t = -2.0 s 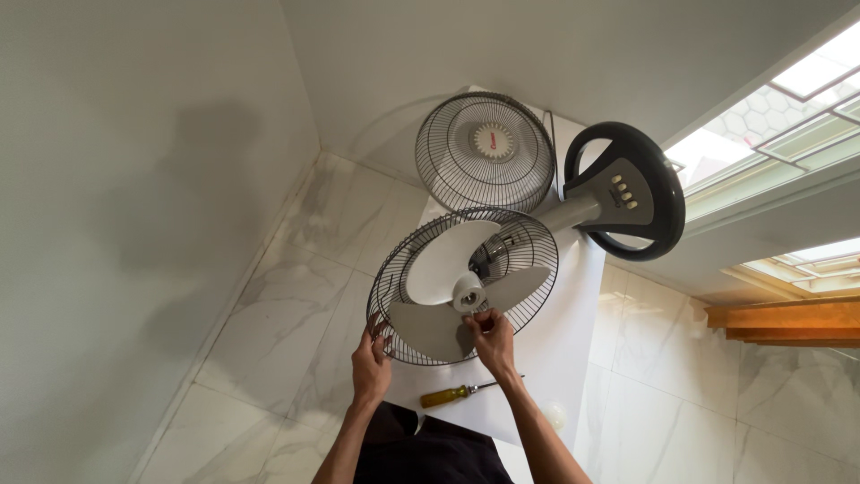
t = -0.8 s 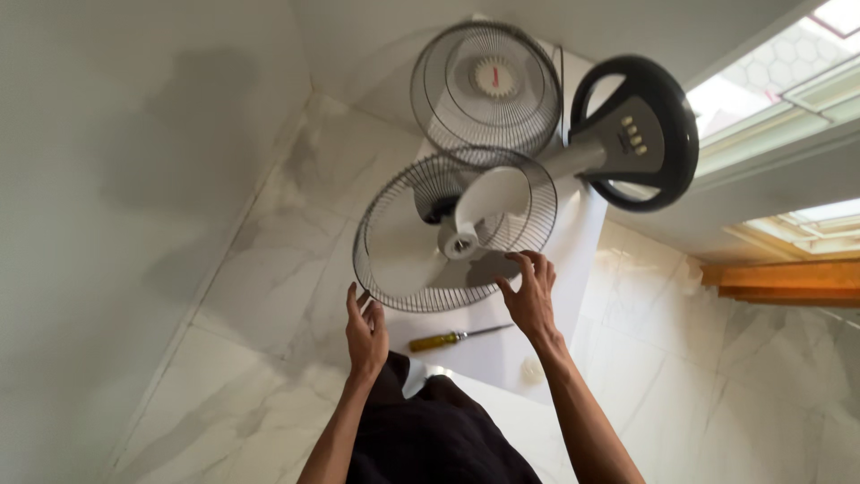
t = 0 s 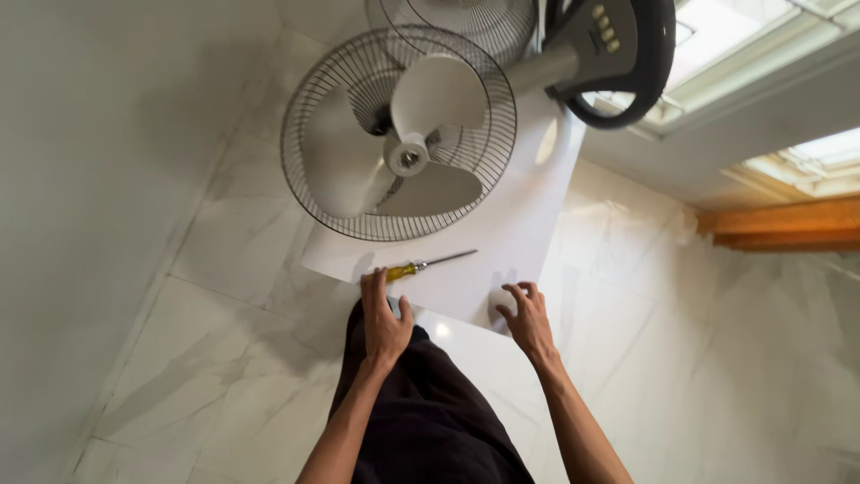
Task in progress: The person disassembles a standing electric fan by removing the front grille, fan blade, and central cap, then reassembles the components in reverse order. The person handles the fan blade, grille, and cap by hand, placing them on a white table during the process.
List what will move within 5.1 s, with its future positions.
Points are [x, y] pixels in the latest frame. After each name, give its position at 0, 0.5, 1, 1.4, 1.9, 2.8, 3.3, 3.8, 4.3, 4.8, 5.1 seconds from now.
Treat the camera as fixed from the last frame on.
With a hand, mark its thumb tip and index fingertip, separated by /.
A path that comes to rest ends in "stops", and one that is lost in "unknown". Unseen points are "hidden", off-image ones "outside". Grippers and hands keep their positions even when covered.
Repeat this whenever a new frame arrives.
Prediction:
round white blade cap: [503, 302] [467, 268] [417, 332] [364, 400] [352, 420] [494, 339] [497, 318] [455, 254] [422, 226] [416, 221] [426, 240]
left hand: [404, 299]/[382, 269] [431, 286]/[429, 265] [399, 330]/[402, 312] [343, 408]/[355, 385] [326, 427]/[343, 405] [466, 358]/[480, 360] [476, 332]/[481, 330] [435, 258]/[439, 243] [400, 222]/[410, 215] [392, 219]/[404, 213] [403, 242]/[412, 232]
right hand: [497, 307]/[504, 286] [472, 281]/[474, 256] [454, 331]/[441, 310] [399, 390]/[389, 371] [390, 412]/[381, 389] [519, 328]/[515, 340] [516, 313]/[513, 316] [486, 250]/[472, 237] [454, 228]/[441, 217] [449, 221]/[435, 211] [457, 238]/[443, 225]

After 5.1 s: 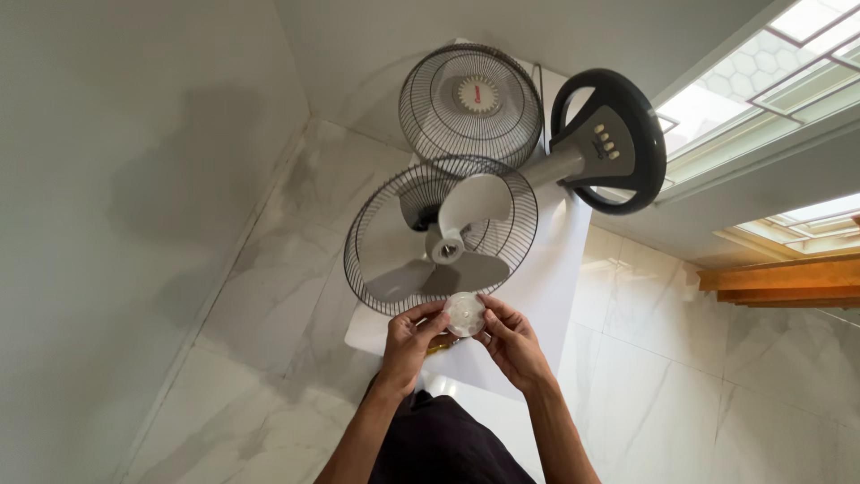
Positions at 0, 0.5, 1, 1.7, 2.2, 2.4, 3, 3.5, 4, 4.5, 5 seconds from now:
round white blade cap: [465, 315] [480, 354] [484, 310] [459, 275] [450, 272] stops
left hand: [445, 317]/[450, 307] [459, 358]/[465, 344] [441, 332]/[430, 311] [376, 286]/[333, 265] [372, 281]/[355, 264] [371, 279]/[357, 262] [361, 280]/[356, 267] [355, 284]/[356, 267] [356, 294]/[353, 269] stops
right hand: [490, 310]/[477, 299] [498, 361]/[493, 332] [490, 325]/[493, 302] [452, 287]/[465, 268] [444, 286]/[470, 262] [445, 286]/[469, 261] [445, 283]/[457, 265] [445, 284]/[458, 266] [440, 279]/[450, 260] stops

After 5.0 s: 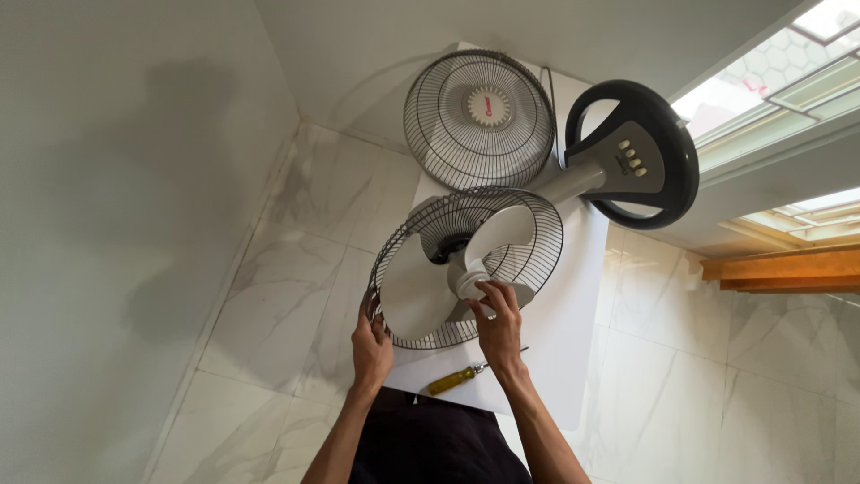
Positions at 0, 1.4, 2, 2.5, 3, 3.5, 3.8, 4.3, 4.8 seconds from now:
left hand: [375, 321]/[373, 293] [381, 311]/[373, 285] [382, 307]/[374, 283] [453, 271]/[423, 243] [422, 280]/[417, 270] [418, 285]/[407, 271] [414, 288]/[405, 271] [410, 301]/[397, 278] [411, 299]/[397, 280]

